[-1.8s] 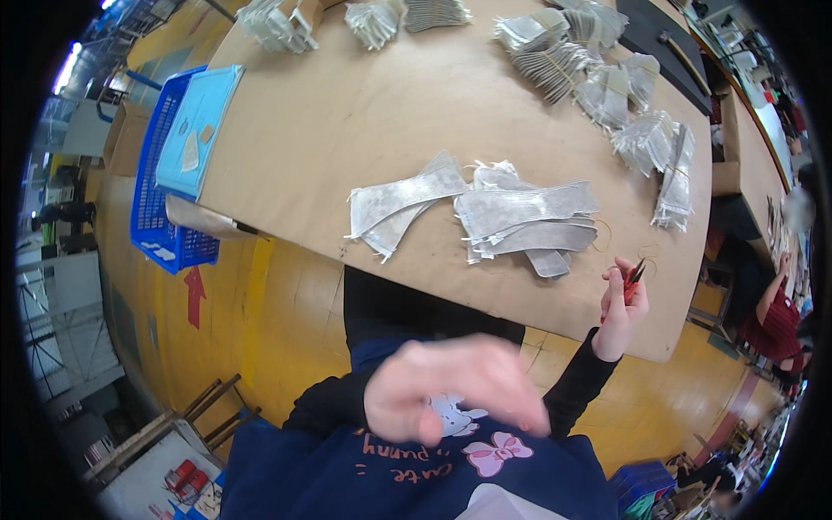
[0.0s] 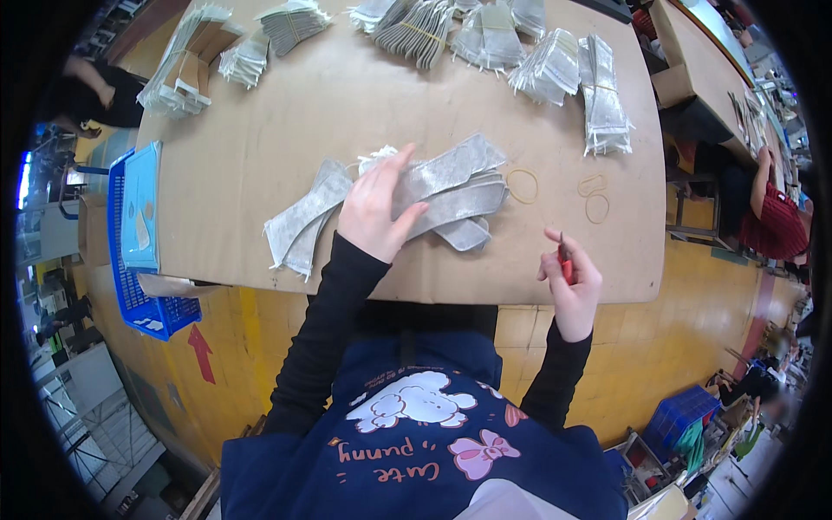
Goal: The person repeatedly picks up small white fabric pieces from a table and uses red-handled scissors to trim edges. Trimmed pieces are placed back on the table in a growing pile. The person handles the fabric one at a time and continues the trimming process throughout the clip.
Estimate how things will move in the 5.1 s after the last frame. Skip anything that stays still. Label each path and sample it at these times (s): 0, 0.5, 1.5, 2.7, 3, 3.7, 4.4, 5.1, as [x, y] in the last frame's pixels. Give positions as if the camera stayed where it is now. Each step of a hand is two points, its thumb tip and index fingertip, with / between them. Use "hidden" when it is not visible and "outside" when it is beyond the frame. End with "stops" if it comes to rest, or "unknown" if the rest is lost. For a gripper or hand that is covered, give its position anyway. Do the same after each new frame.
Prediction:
red-handled thread snips: [566, 263] [542, 242] [507, 245] [489, 264] [448, 247] [450, 245] [446, 250] [459, 256]
gray and tan fabric piece: [432, 177] [421, 186] [423, 275] [405, 252] [414, 259] [415, 261] [407, 269] [400, 266]
left hand: [423, 201]/[418, 150] [415, 208]/[417, 157] [413, 305]/[418, 255] [377, 229]/[408, 215] [394, 241]/[408, 238] [406, 257]/[412, 255] [389, 254]/[399, 258] [378, 251]/[400, 230]
right hand: [548, 255]/[550, 231] [515, 244]/[527, 202] [474, 237]/[473, 230] [470, 263]/[472, 221] [435, 265]/[420, 231] [436, 262]/[418, 232] [431, 269]/[414, 233] [445, 253]/[440, 218]

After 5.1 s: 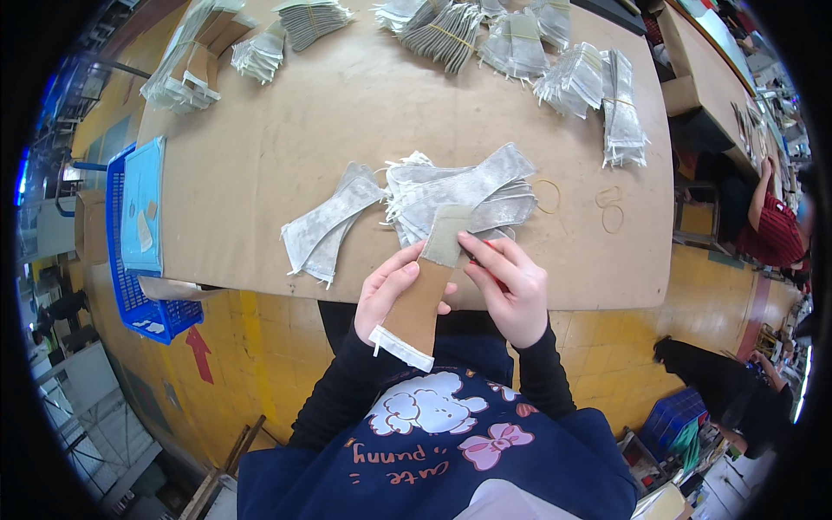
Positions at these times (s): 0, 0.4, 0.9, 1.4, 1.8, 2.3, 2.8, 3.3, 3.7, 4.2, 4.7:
red-handled thread snips: [491, 270] [514, 257] [479, 256] [574, 235] [571, 249] [509, 271] [456, 273] [465, 265] [477, 269] hidden hidden
gray and tan fabric piece: [428, 279] [381, 265] [409, 278] [332, 210] [326, 218] stops
gray and tan fabric piece: [468, 185] [468, 185] [468, 185] [468, 185] [471, 184] [418, 258] [427, 276] [427, 281] [427, 282] [429, 286] [427, 278]
left hand: [409, 265]/[427, 243] [368, 252]/[395, 233] [392, 258]/[423, 245] [343, 230]/[338, 203] [467, 205]/[461, 168] [393, 250]/[418, 225] [413, 273]/[436, 251] [408, 270]/[438, 253] [403, 272]/[438, 261] [400, 267]/[436, 266] [393, 259]/[428, 260]
right hand: [475, 267]/[474, 233] [499, 262]/[502, 226] [471, 266]/[466, 233] [561, 238]/[581, 204] [559, 259]/[573, 225] [490, 272]/[492, 227] [447, 277]/[437, 241] [452, 283]/[433, 253] [480, 273]/[472, 242] [471, 281]/[468, 249] [469, 273]/[464, 245]

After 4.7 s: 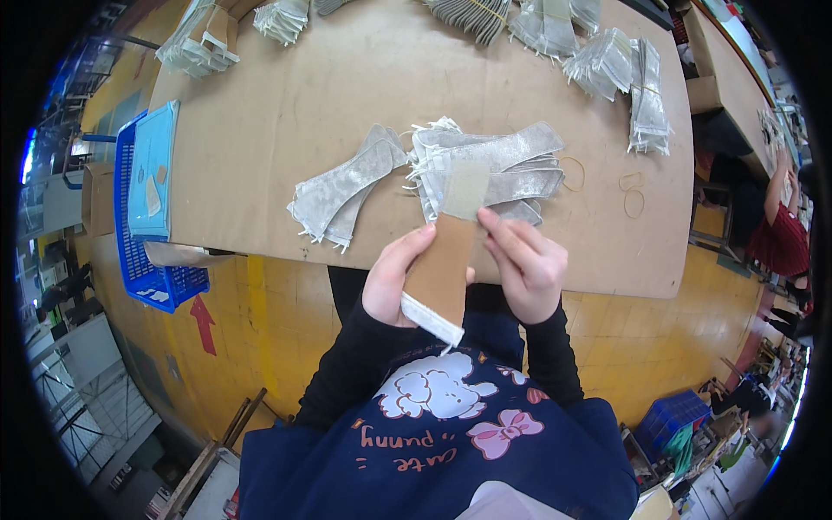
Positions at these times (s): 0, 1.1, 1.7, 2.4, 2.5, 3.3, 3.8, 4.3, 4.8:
red-handled thread snips: hidden [584, 250] [609, 260] [528, 242] [511, 247] [535, 280] [495, 275] [473, 266] [471, 268]
gray and tan fabric piece: [451, 244] [290, 174] [347, 180] stops
gray and tan fabric piece: [501, 151] [501, 151] [500, 151] [461, 236] [461, 240] [458, 267] [425, 217] [433, 223] [427, 227]
left hand: [417, 224]/[452, 227] [299, 189]/[286, 163] [491, 211]/[508, 169] [454, 228]/[461, 199] [455, 233]/[459, 200] [429, 243]/[475, 238] [438, 251]/[443, 227] [448, 263]/[449, 240] [443, 267]/[444, 247]
right hand: [493, 244]/[491, 213] [582, 259]/[612, 217] [619, 271]/[641, 227] [516, 259]/[530, 210] [499, 263]/[508, 214] [489, 272]/[497, 247] [490, 270]/[470, 264] [474, 269]/[464, 282] [470, 274]/[462, 286]

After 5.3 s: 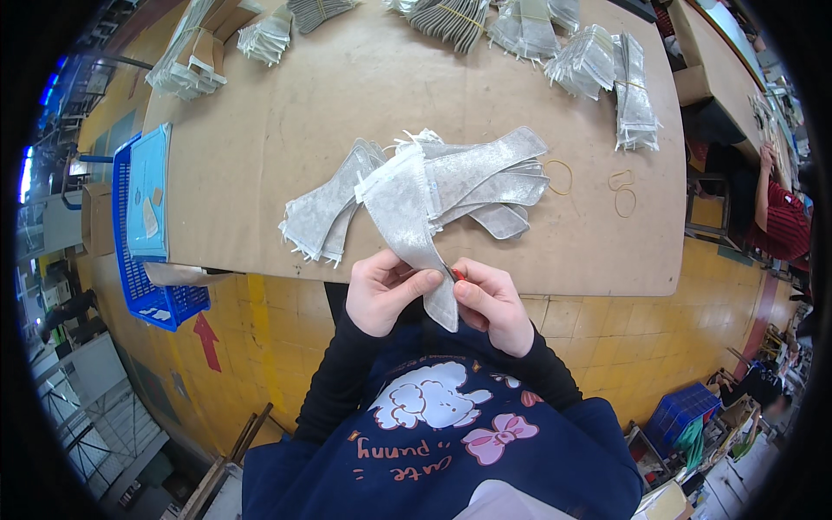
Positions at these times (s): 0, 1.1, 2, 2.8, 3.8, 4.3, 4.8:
red-handled thread snips: [456, 276] [619, 484] [636, 461] [475, 275] [499, 259] [500, 256] [517, 250]
gray and tan fabric piece: [413, 240] [422, 257] [405, 217] [420, 216] [448, 207] [440, 208] [436, 204]
left hand: [435, 278]/[435, 260] [399, 257]/[409, 203] [417, 253]/[337, 171] [408, 246]/[370, 171] [425, 228]/[405, 183] [415, 225]/[395, 182] [408, 225]/[391, 185]

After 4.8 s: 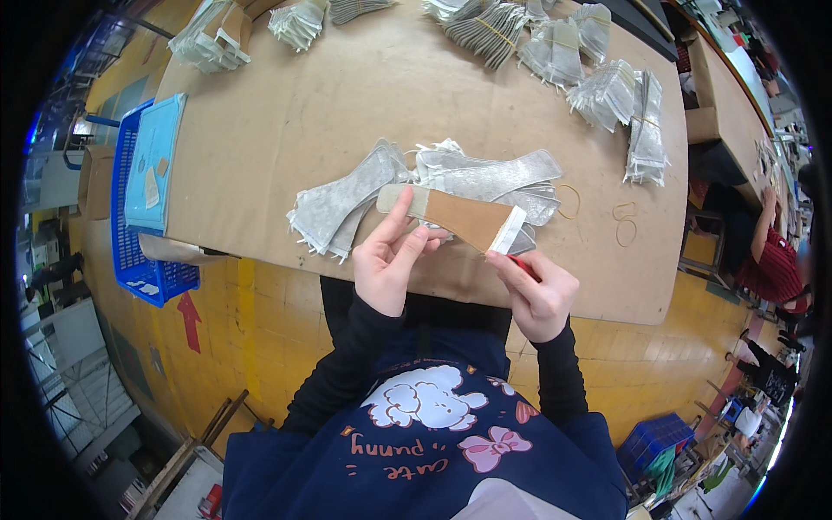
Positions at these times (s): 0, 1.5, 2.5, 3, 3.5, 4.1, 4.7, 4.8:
red-handled thread snips: [523, 266] hidden [502, 298] [489, 291] [486, 306] [480, 312] [474, 309] [471, 303]
gray and tan fabric piece: [451, 213] [426, 256] [413, 241] [443, 270] [447, 265] [443, 262] [440, 283] [441, 284]
left hand: [422, 230]/[409, 189] [432, 262]/[360, 181] [408, 236]/[412, 226] [436, 263]/[437, 239] [454, 275]/[428, 210] [449, 276]/[431, 218] [440, 269]/[439, 252] [441, 270]/[441, 253]
right hand: [512, 274]/[493, 252] [505, 300]/[505, 269] [509, 291]/[497, 264] [502, 280]/[467, 283] [489, 285]/[449, 291] [481, 284]/[452, 298] [472, 281]/[445, 288] [470, 282]/[444, 287]

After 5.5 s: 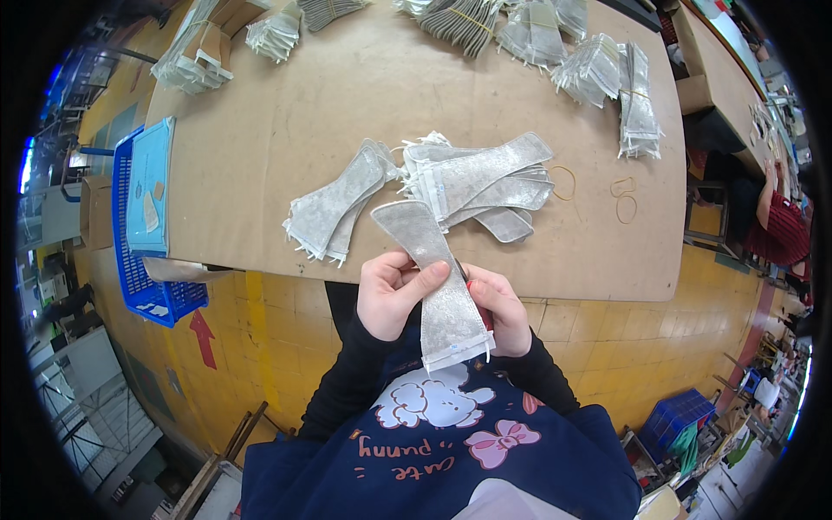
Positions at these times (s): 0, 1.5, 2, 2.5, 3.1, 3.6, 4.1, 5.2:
right hand: [471, 275]/[448, 289] [474, 279]/[445, 285] [476, 277]/[447, 280] [479, 273]/[438, 273] [475, 274]/[443, 280] [475, 274]/[439, 278] stops

